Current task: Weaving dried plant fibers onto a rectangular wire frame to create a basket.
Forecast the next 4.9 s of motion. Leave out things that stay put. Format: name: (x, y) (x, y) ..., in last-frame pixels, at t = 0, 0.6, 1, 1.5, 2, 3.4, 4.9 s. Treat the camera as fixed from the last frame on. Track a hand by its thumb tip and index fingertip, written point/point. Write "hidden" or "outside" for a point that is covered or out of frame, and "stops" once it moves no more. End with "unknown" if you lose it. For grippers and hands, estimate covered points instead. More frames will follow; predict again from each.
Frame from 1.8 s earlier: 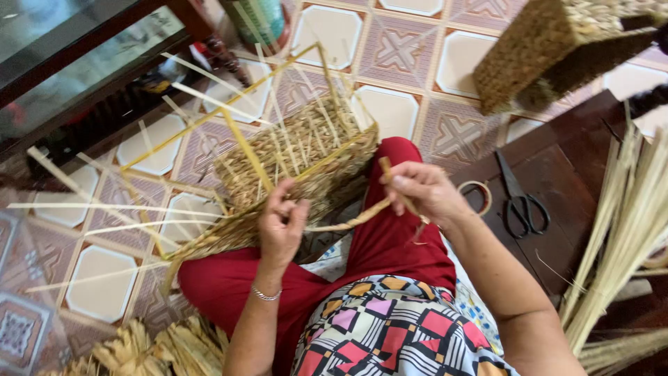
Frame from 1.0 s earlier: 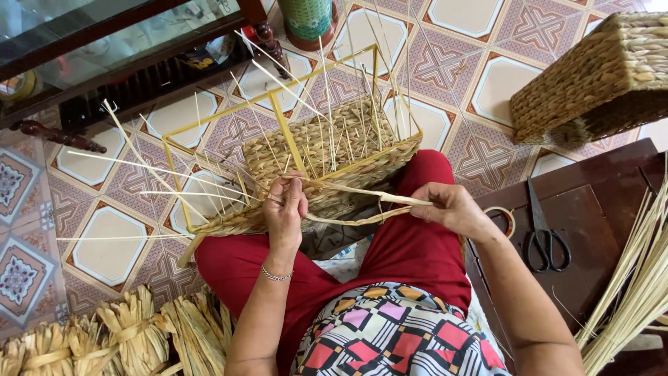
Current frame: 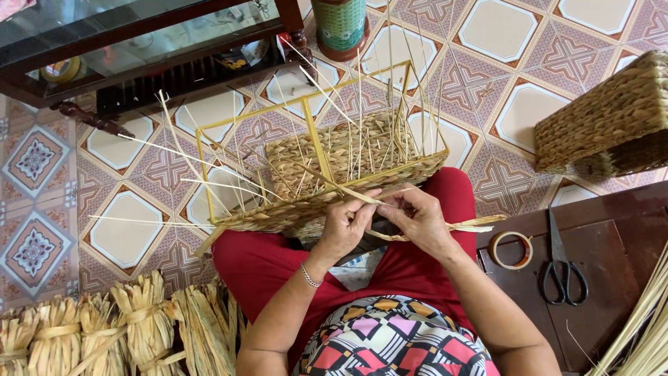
black-handled scissors: (558, 261) (558, 261) (558, 261) (558, 261) (558, 261) (557, 260) (460, 250)
long dried fiber strip: (374, 201) (373, 195) (379, 188) (464, 147) (500, 156) (393, 189) (429, 197)
left hand: (373, 206)/(380, 192) (359, 193)/(364, 190) (360, 192)/(366, 189) (365, 269)/(353, 266) (352, 273)/(354, 273) (396, 179)/(400, 175) (419, 193)/(425, 191)
right hand: (382, 210)/(386, 201) (396, 196)/(389, 196) (393, 196)/(385, 191) (484, 137)/(487, 129) (509, 158)/(529, 141) (547, 284)/(560, 274) (449, 289)/(472, 239)

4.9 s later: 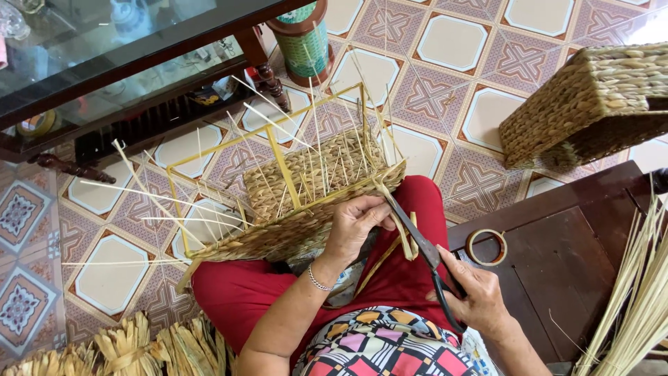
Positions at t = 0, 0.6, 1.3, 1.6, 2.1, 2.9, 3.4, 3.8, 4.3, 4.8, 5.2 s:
black-handled scissors: (432, 258) (482, 280) (481, 292) (475, 291) (476, 292) (496, 260) (501, 267) (434, 250) stops
long dried fiber strip: (395, 211) (433, 211) (414, 211) (410, 213) (409, 213) (389, 235) (336, 250) (333, 258) (322, 256) (337, 252) (329, 252)
left hand: (384, 208)/(391, 205) (425, 201)/(430, 203) (397, 193)/(404, 192) (400, 198)/(411, 188) (396, 194)/(408, 190) (392, 224)/(394, 225) (300, 232)/(307, 225) (316, 238)/(317, 235) (320, 240)/(320, 234) (300, 210)/(300, 205) (308, 196)/(304, 198)
right hand: (427, 297)/(442, 245) (469, 304)/(476, 271) (481, 321)/(458, 279) (474, 307)/(445, 274) (464, 308)/(445, 281) (470, 276)/(460, 267) (501, 277)/(525, 268) (478, 234)/(479, 231) (320, 223)/(317, 218) (327, 212)/(324, 211) (318, 211)/(318, 214)

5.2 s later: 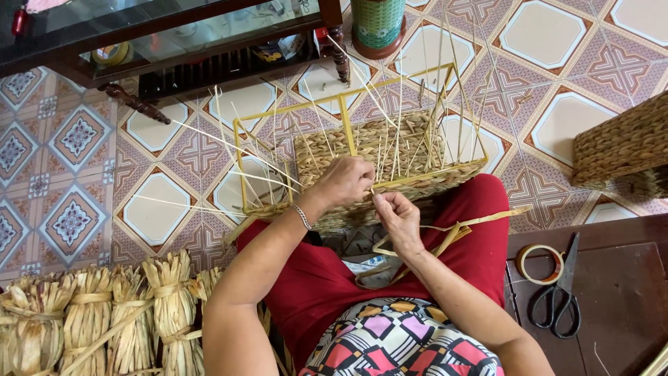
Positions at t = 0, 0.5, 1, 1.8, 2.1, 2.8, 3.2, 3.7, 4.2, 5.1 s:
long dried fiber strip: (382, 242) (378, 214) (378, 222) (378, 235) (382, 239) (401, 229) (400, 221) (381, 200) (370, 149) (375, 109)
left hand: (370, 181)/(366, 182) (372, 186)/(369, 184) (370, 188)/(374, 187) (372, 176)/(368, 175) (370, 186)/(372, 184) (381, 188)/(380, 188) (381, 198)/(375, 193) (373, 187)/(367, 192) (377, 178)/(375, 175) (378, 192)/(372, 189)
right hand: (378, 198)/(376, 201) (376, 196)/(376, 204) (378, 195)/(379, 207) (378, 191)/(373, 206) (381, 191)/(374, 204) (408, 233)/(402, 223) (421, 213)/(415, 192) (391, 196)/(390, 180) (391, 193)/(387, 183) (380, 182)/(377, 174)

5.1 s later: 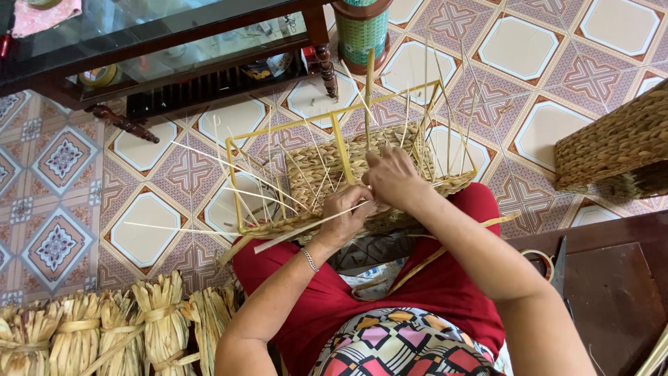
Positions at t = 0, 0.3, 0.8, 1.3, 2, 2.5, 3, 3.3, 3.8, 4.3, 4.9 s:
long dried fiber strip: (368, 120) (394, 110) (385, 145) (374, 153) (348, 179) (353, 183) (357, 186) (356, 191) (372, 206) (383, 210) (395, 216)
left hand: (374, 201)/(368, 198) (373, 200)/(368, 198) (364, 203)/(363, 184) (369, 189)/(371, 193) (371, 183)/(371, 184) (369, 188)/(371, 184) (375, 193)/(373, 193) (374, 195)/(377, 194) (372, 186)/(375, 188) (367, 199)/(376, 177) (376, 204)/(374, 196)
right hand: (375, 190)/(371, 183) (394, 144)/(388, 140) (388, 128)/(385, 125) (377, 142)/(376, 130) (391, 215)/(384, 198) (393, 216)/(386, 196) (392, 216)/(383, 194) (376, 210)/(383, 199) (390, 247)/(393, 243) (380, 223)/(385, 212) (401, 225)/(409, 227)

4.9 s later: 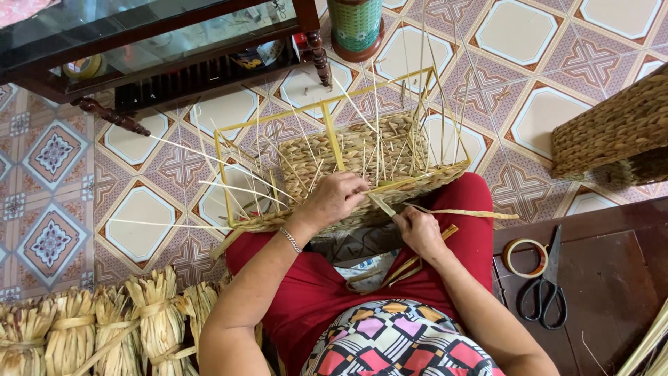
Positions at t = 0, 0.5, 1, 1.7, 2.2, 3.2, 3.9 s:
long dried fiber strip: (388, 210) (410, 238) (416, 230) (403, 197) (381, 213) (375, 216) (372, 196)
left hand: (368, 199)/(366, 191) (365, 184)/(362, 187) (369, 185)/(363, 175) (367, 171)/(374, 172) (369, 184)/(368, 178) (373, 187)/(370, 180) (364, 188)/(370, 186)
right hand: (396, 219)/(404, 220) (426, 257)/(428, 255) (453, 219)/(449, 229) (418, 186)/(401, 195) (389, 206)/(383, 197) (378, 196)/(383, 197) (386, 234)/(388, 227)

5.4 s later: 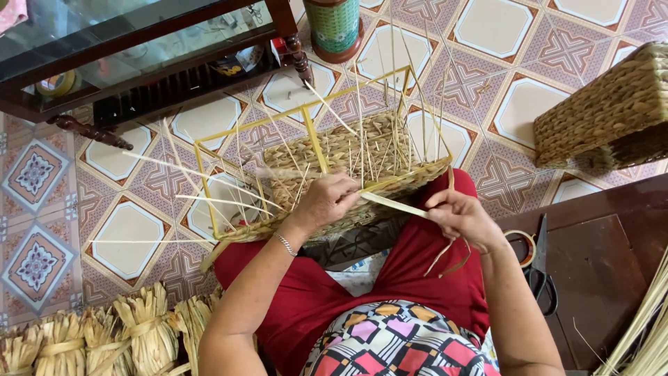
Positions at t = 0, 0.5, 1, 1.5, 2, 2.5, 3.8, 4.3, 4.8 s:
long dried fiber strip: (412, 210) (445, 197) (401, 220) (396, 207) (371, 206) (371, 206) (366, 201) (372, 206) (375, 197)
left hand: (359, 196)/(358, 191) (342, 193)/(357, 174) (358, 182)/(358, 164) (359, 172)/(362, 171) (368, 185)/(369, 179) (365, 184)/(367, 181) (366, 190)/(366, 183) (349, 192)/(369, 176) (368, 197)/(360, 187)
right hand: (429, 215)/(429, 214) (493, 196)/(474, 198) (401, 202)/(399, 216) (408, 176)/(394, 179) (381, 206)/(376, 190) (377, 204)/(374, 193) (368, 195)/(374, 198) (386, 206)/(392, 203) (387, 215)/(388, 216)

